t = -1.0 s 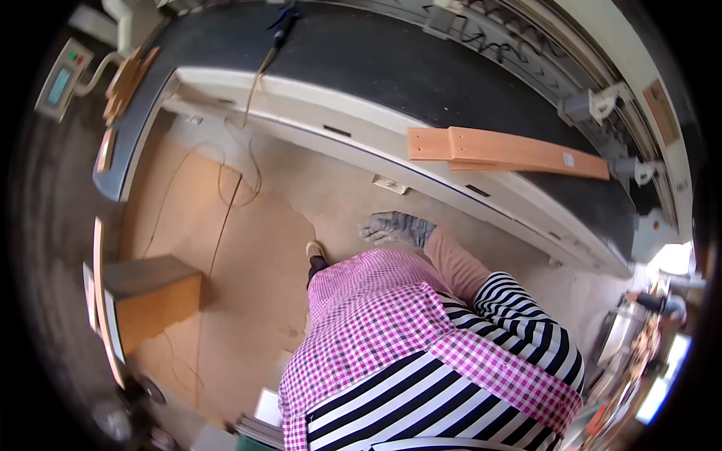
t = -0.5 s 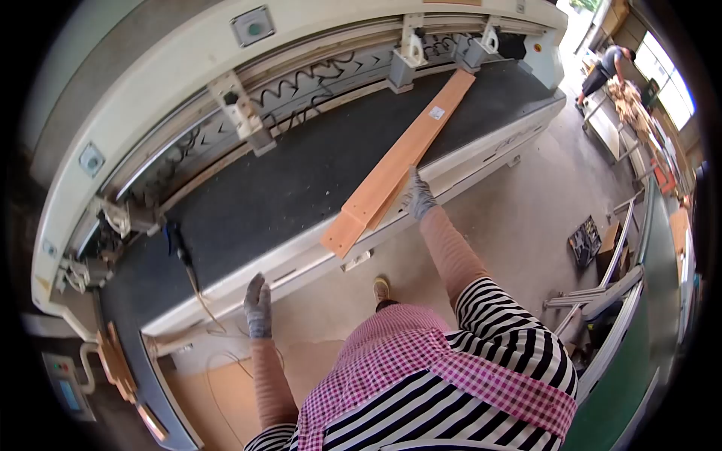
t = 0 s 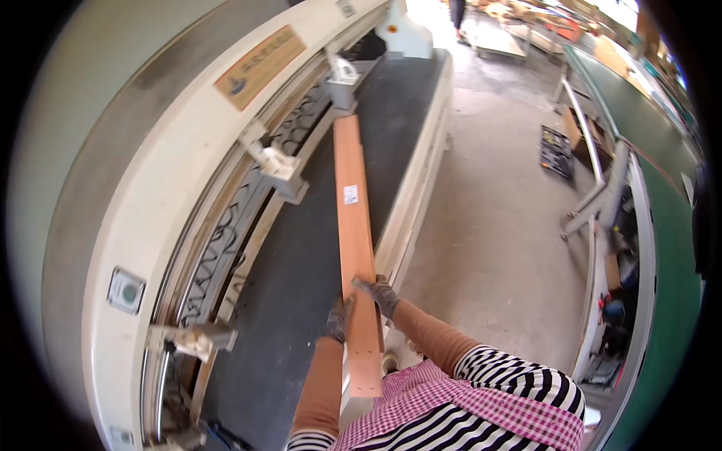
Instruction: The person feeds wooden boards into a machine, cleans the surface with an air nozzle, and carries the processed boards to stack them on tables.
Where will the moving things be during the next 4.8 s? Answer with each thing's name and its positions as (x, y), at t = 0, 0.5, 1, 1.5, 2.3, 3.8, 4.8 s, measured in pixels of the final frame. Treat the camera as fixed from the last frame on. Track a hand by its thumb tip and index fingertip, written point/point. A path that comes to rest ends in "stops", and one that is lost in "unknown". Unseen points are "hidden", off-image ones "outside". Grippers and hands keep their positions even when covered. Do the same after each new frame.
bundle of long wooden boards: (355, 231) (414, 271) (537, 219) (560, 111) (537, 41) outside outside
left hand: (355, 294)/(345, 290) (413, 256)/(423, 256) (503, 218)/(512, 221) (530, 130)/(536, 137) (508, 47)/(513, 54) outside outside
right hand: (355, 279)/(364, 277) (460, 339)/(457, 335) (535, 311)/(540, 321) (561, 160)/(561, 171) (544, 63)/(547, 71) outside/(502, 2) (499, 2)/(502, 3)

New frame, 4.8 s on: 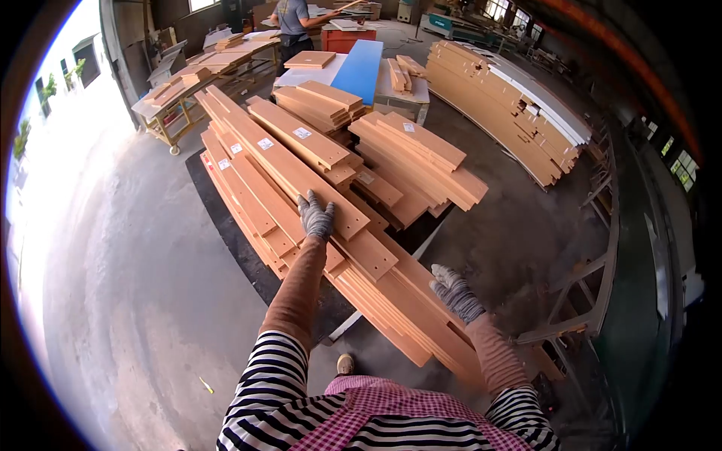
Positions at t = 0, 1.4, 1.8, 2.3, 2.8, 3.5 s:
right hand: (432, 284)/(433, 269) outside outside unknown

